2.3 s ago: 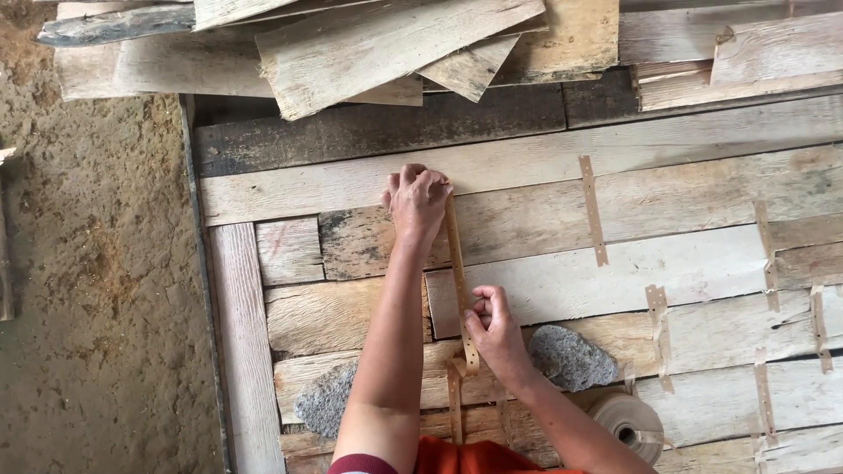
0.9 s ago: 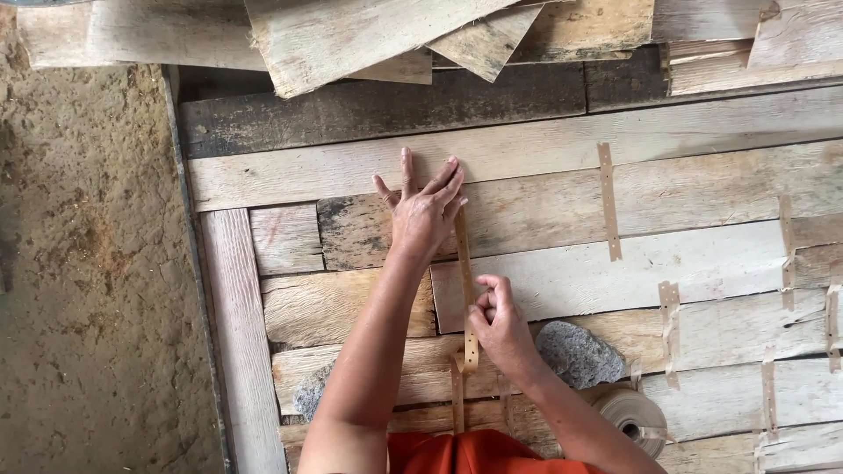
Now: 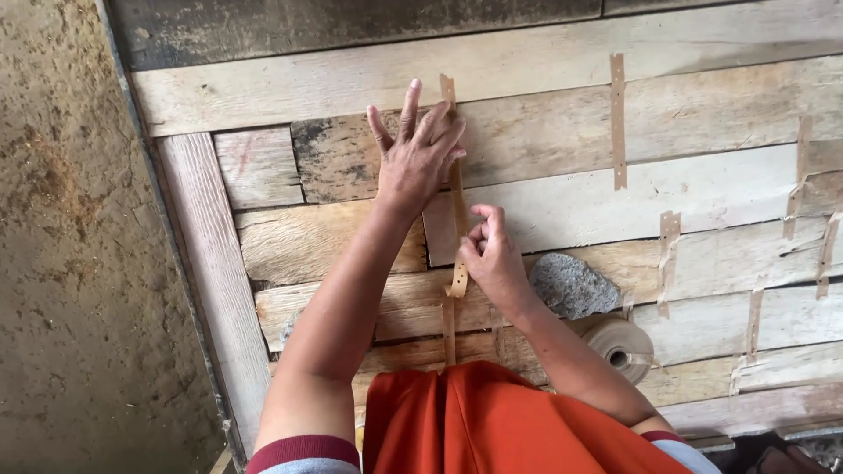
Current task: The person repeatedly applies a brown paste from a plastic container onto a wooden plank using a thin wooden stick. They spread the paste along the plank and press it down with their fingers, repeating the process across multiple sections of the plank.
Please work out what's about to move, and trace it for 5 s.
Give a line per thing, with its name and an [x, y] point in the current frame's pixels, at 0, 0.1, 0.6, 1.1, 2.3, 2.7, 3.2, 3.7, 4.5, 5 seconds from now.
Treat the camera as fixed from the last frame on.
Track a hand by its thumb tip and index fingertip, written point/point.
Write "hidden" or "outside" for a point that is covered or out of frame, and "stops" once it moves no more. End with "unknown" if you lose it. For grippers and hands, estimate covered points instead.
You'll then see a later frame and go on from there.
perforated brown paper tape strip: [461, 226] [460, 228] [460, 230] [460, 229] [442, 272] [478, 263] [486, 239] [494, 241] stops
left hand: [462, 154]/[465, 121] [462, 154]/[465, 118] [464, 178]/[461, 118] [466, 181]/[470, 136] [464, 217]/[468, 137] [459, 220]/[465, 125] [508, 67]/[487, 15] outside [527, 26]/outside [495, 112]/[477, 65]
right hand: [464, 242]/[472, 214] [464, 243]/[471, 214] [466, 242]/[471, 214] [464, 244]/[471, 214] [456, 238]/[464, 215] [485, 223]/[503, 201] [526, 168]/[541, 156] [512, 162]/[523, 146] [511, 170]/[519, 148] [524, 166]/[527, 148]

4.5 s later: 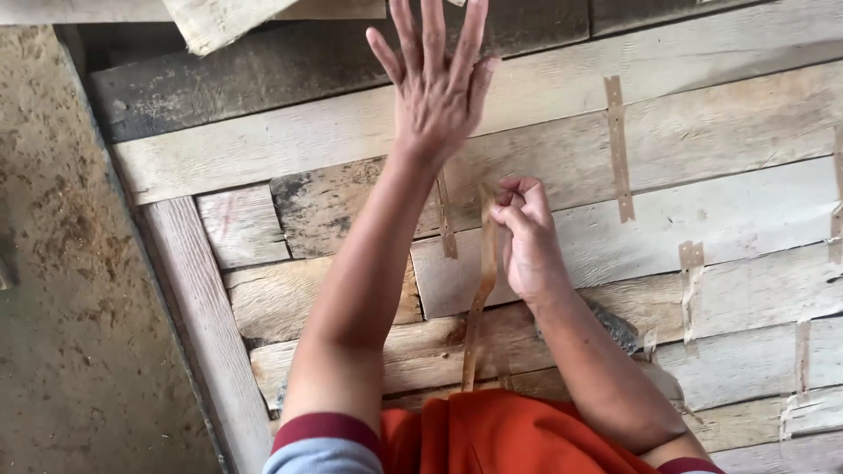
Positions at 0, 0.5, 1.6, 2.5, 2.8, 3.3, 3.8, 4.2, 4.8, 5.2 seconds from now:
perforated brown paper tape strip: [485, 283] [487, 289] outside outside outside outside outside outside [425, 329] [415, 325]
left hand: [495, 59]/[475, 6] [470, 153]/[444, 107] outside outside outside outside outside outside [399, 231]/[392, 218] [401, 234]/[396, 222]
right hand: [495, 211]/[501, 186] [507, 208]/[509, 187] outside outside outside outside outside outside [420, 349]/[429, 314] [408, 346]/[423, 306]

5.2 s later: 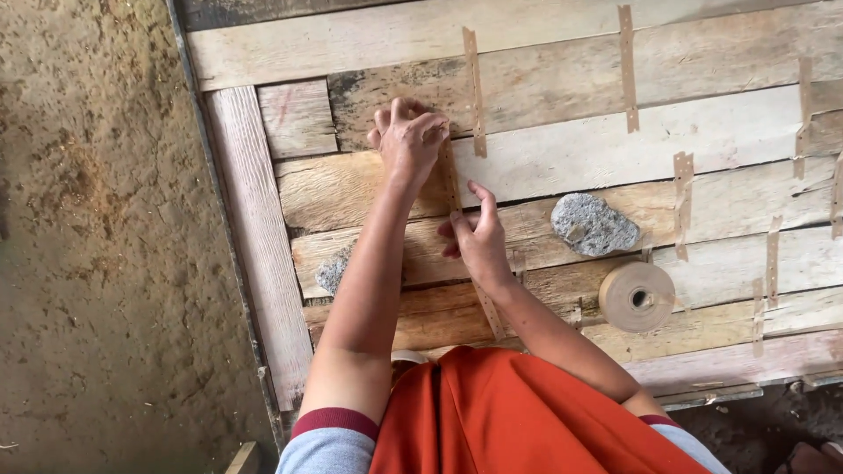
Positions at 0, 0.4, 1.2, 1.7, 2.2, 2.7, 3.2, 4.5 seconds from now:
perforated brown paper tape strip: [456, 211] [456, 214] [456, 208] [456, 209] [455, 220] [459, 226] [457, 228] [464, 250]
left hand: [445, 133]/[442, 123] [440, 134]/[443, 123] [426, 108]/[412, 90] [449, 167]/[450, 136] [453, 176]/[450, 137] [462, 190]/[450, 139] [463, 199]/[449, 136] [469, 232]/[459, 157]
right hand: [454, 215]/[467, 185] [452, 216]/[466, 185] [453, 214]/[473, 170] [452, 212]/[470, 172] [458, 224]/[472, 187] [460, 231]/[465, 225] [456, 231]/[465, 229] [458, 239]/[465, 236]

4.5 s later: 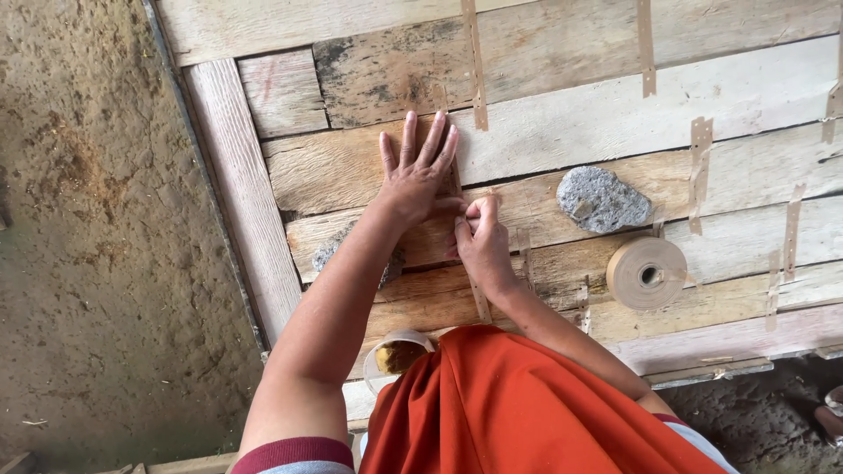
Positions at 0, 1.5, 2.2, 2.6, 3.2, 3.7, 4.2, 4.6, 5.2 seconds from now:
perforated brown paper tape strip: [464, 230] [534, 153] [542, 103] [541, 122] [554, 147] [550, 176] [532, 194] [548, 220] [466, 348]
left hand: [468, 211]/[456, 130] [468, 215]/[431, 121] [465, 220]/[434, 119] [461, 217]/[444, 121] [467, 185]/[445, 120] [463, 138]/[443, 96] [503, 111]/[488, 63] [511, 174]/[526, 138] [441, 374]/[445, 365]
right hand: [456, 219]/[464, 215] [437, 113]/[485, 52] [450, 143]/[479, 67] [455, 190]/[470, 114] [449, 229]/[474, 156] [514, 205]/[538, 173] [532, 208]/[545, 167] [543, 240]/[566, 193] [494, 358]/[506, 313]

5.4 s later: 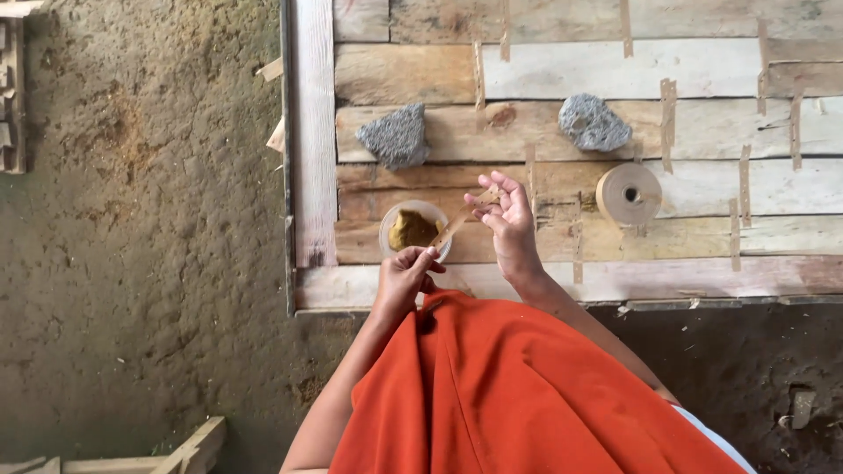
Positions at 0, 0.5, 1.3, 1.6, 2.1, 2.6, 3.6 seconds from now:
perforated brown paper tape strip: [461, 220] [438, 242] [427, 229] [378, 242] [401, 269] [413, 238] [433, 256]
left hand: [432, 249]/[436, 256] [403, 277]/[409, 286] [395, 252]/[401, 264] [351, 256]/[357, 270] [379, 271]/[378, 279] [375, 242]/[367, 230] [407, 278]/[422, 236]
right hand: [484, 217]/[495, 176] [489, 230]/[474, 186] [429, 280]/[402, 236] [424, 278]/[401, 229] [417, 255]/[404, 224] [433, 251]/[434, 229] [442, 271]/[442, 253]

